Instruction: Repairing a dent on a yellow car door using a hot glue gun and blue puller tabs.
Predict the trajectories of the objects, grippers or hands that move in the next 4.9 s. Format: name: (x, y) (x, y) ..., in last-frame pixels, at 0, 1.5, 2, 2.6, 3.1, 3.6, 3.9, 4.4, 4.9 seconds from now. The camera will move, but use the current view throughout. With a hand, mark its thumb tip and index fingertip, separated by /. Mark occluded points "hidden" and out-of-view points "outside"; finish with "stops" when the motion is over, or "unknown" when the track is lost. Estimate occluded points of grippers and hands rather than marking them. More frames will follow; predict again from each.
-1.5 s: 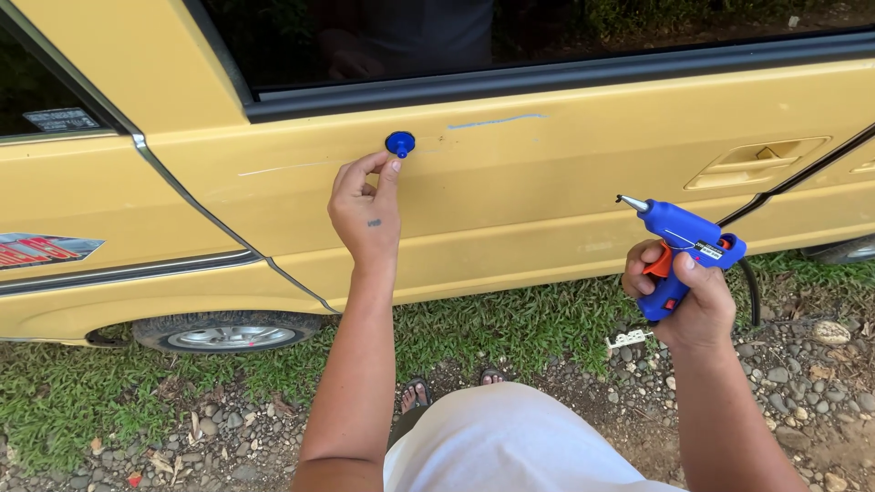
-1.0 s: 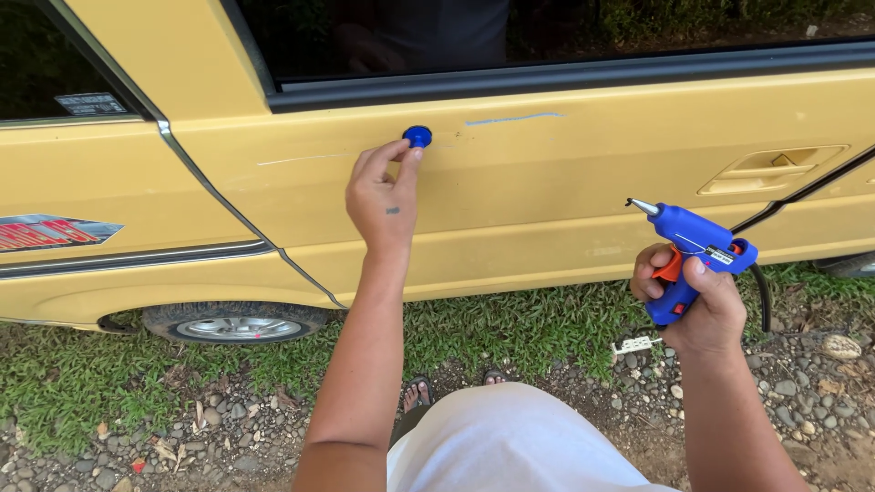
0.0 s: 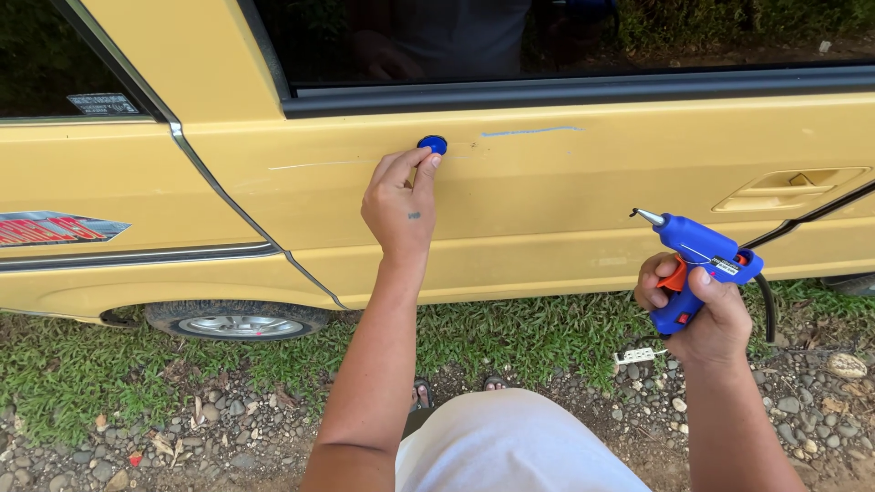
blue hot glue gun: (701, 250) (707, 265) (722, 276) (722, 273) (714, 272) (732, 268) (748, 270) (771, 285) (781, 295)
round blue puller tab: (433, 145) (433, 139) (432, 137) (432, 140) (433, 142) (470, 139) stops
left hand: (434, 155)/(426, 151) (441, 149)/(426, 138) (434, 144)/(427, 144) (435, 146)/(428, 143) (434, 152)/(420, 148) (464, 337)/(460, 335) (437, 402)/(432, 401) (421, 394)/(418, 394) (449, 390)/(445, 388)
right hand: (702, 278)/(670, 279) (709, 294)/(672, 293) (723, 305)/(685, 303) (723, 303)/(685, 301) (713, 298)/(677, 293) (733, 291)/(695, 285) (747, 293)/(710, 284) (770, 309)/(732, 300) (782, 317)/(742, 307)

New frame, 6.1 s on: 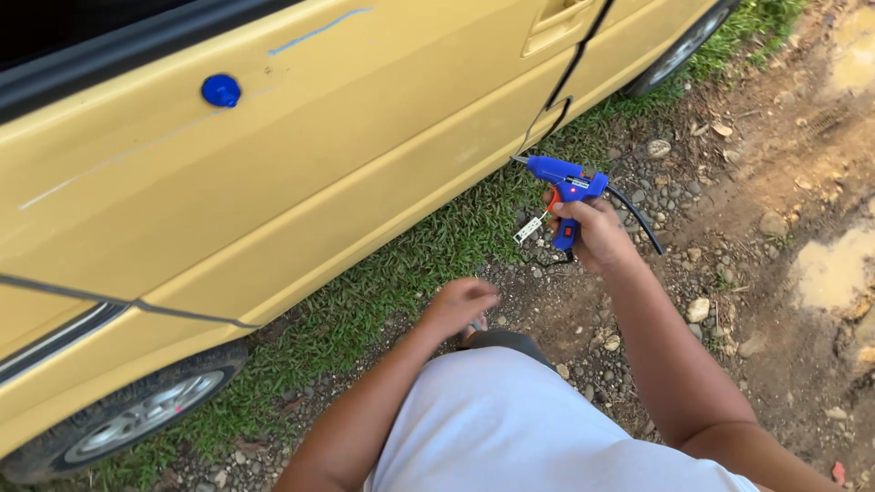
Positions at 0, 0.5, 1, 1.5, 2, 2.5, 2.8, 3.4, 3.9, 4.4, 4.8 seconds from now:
blue hot glue gun: (567, 180) (556, 190) (560, 202) (557, 207) (551, 216) (562, 211) stops
left hand: (490, 302)/(490, 298) (569, 241)/(547, 216) (579, 237)/(555, 214) (575, 237)/(553, 221) (569, 241)/(544, 224) (578, 236)/(558, 224) stops
right hand: (557, 207)/(552, 193) (557, 209)/(553, 203) (563, 224)/(556, 218) (568, 230)/(559, 221) (624, 230)/(603, 239) (600, 232)/(594, 240) (602, 232)/(600, 242) (603, 231)/(601, 243) (616, 224)/(599, 233) (655, 226)/(642, 229) (577, 280)/(573, 254)

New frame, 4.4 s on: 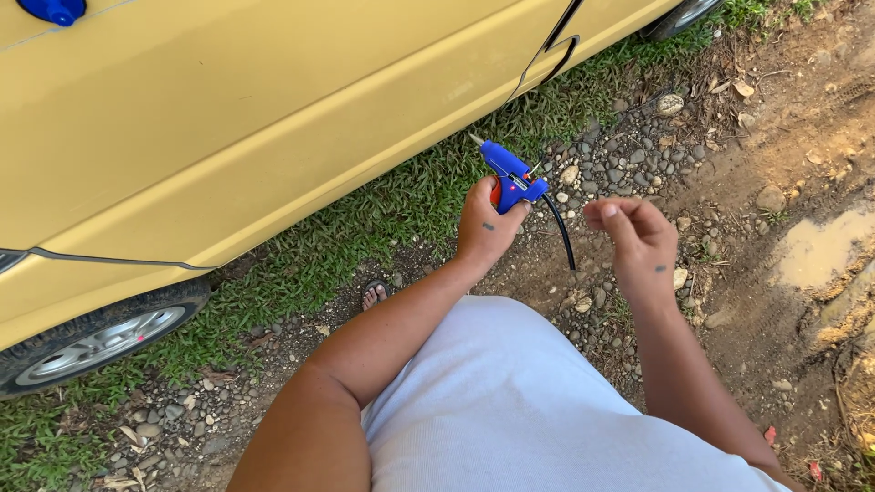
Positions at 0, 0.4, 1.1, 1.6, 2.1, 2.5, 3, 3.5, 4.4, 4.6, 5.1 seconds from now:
blue hot glue gun: (511, 175) (516, 176) (540, 186) (568, 174) (573, 176) (591, 164) (545, 160) (532, 159) (601, 114) (635, 120) (604, 176)
left hand: (527, 205)/(506, 189) (532, 203)/(512, 191) (553, 209)/(538, 213) (563, 229)/(553, 200) (534, 280)/(530, 267) (513, 291)/(511, 276) (498, 284)/(496, 273) (511, 281)/(507, 271) (508, 289)/(504, 280) (481, 298)/(478, 290) (483, 309)/(480, 301)
right hand: (605, 207)/(594, 208) (520, 256)/(524, 228) (534, 218)/(521, 209) (563, 196)/(547, 196) (565, 200)/(553, 190) (577, 189)/(574, 181) (538, 182)/(539, 174) (530, 177)/(531, 177) (599, 144)/(602, 141) (634, 147)/(636, 143) (606, 198)/(604, 196)

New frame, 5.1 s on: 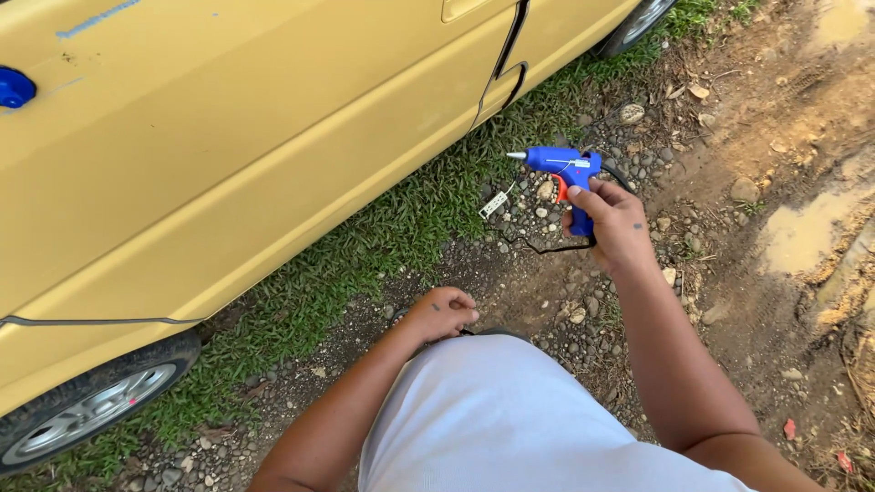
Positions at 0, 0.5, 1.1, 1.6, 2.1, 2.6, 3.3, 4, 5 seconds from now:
blue hot glue gun: (569, 168) (570, 172) (578, 169) (570, 169) (572, 172) (585, 172) (577, 160) (567, 137) (518, 101)
left hand: (476, 315)/(472, 307) (474, 304)/(472, 300) (440, 180)/(413, 146) (448, 188)/(443, 181) (506, 179)/(503, 162) (310, 277)/(304, 283) (340, 317)/(329, 321) (528, 203)/(515, 190) (537, 146)/(525, 140)
right hand: (574, 189)/(572, 188) (578, 189)/(572, 190) (584, 189)/(580, 185) (577, 189)/(575, 185) (576, 193)/(575, 188) (589, 193)/(586, 188) (580, 184)/(578, 179) (574, 158)/(571, 151) (555, 151)/(550, 136)

